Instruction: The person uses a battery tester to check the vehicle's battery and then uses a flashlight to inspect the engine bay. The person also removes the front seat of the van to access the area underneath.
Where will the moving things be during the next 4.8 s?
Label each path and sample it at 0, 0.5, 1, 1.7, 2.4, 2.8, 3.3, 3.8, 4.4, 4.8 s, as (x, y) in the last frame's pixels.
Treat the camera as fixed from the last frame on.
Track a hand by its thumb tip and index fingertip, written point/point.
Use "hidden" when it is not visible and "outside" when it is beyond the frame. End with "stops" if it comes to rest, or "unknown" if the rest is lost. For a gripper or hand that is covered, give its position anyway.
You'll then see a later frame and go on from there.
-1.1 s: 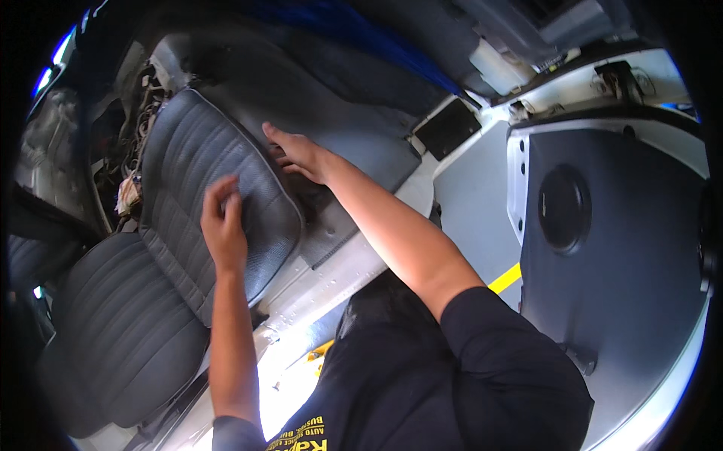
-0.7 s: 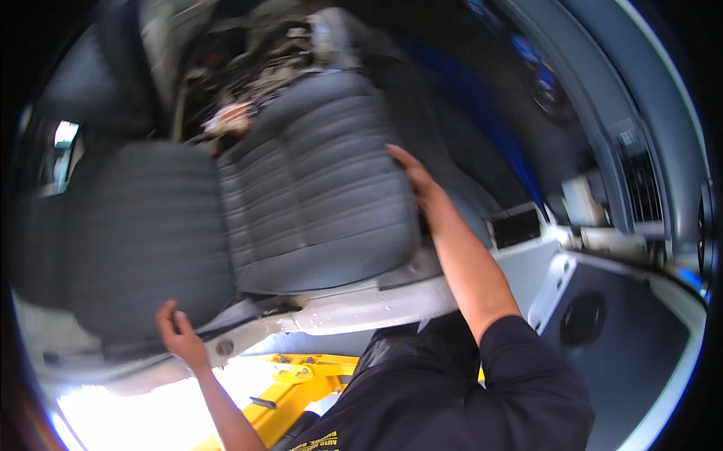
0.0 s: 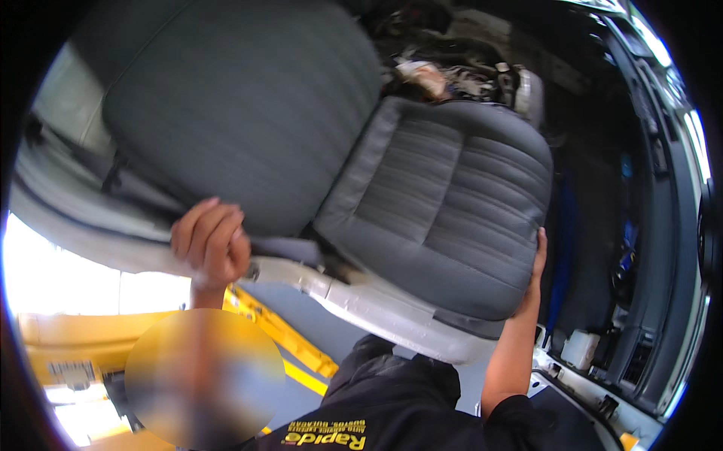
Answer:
gray van seat: (384, 163) (384, 163) (384, 163) (384, 163) (384, 163) (365, 173) (354, 175) (462, 174) (450, 188) (445, 186)
gray seat belt: (158, 203) (233, 236) (247, 238) (165, 192) stops
left hand: (233, 224)/(236, 214) (312, 270)/(312, 256) (331, 268)/(318, 252) (329, 295)/(332, 296) (294, 230)/(319, 244) (310, 231)/(327, 243) (300, 230)/(327, 250) (306, 231)/(335, 249) (333, 257)/(337, 259) (320, 281)/(323, 268)
right hand: (541, 231)/(513, 224) (534, 229)/(508, 227) (534, 230)/(516, 236) (533, 228)/(519, 236) (524, 235)/(531, 230) (125, 97)/(120, 93) (127, 98)/(131, 74) (515, 307)/(527, 254) (539, 314)/(527, 309) (523, 274)/(504, 258)

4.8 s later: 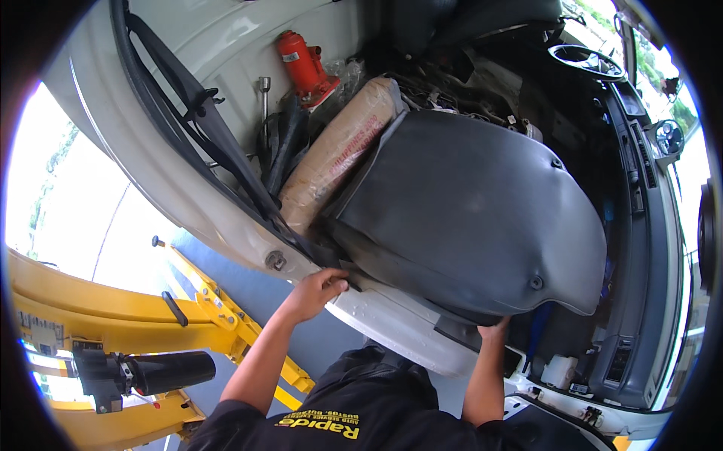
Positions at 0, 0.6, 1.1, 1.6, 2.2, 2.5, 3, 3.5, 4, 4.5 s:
gray van seat: (458, 214) (474, 162) (471, 136) (444, 161) (471, 143) (397, 134) (427, 42) (450, 1) outside outside
black retaining strap: hidden hidden hidden hidden (215, 130) (216, 149) (240, 272) hidden (691, 152) hidden
left hand: (342, 283)/(343, 274) (338, 278)/(343, 261) (496, 283)/(504, 281) (482, 262)/(495, 273) (251, 160)/(231, 143) (200, 168)/(198, 170) (218, 241)/(191, 203) unknown
right hand: (513, 298)/(496, 285) (674, 235)/(646, 223) (658, 189)/(620, 199) (643, 292)/(640, 247) (676, 227)/(667, 170) (683, 231)/(661, 189) (668, 207)/(636, 194) (673, 188)/(643, 173) unknown

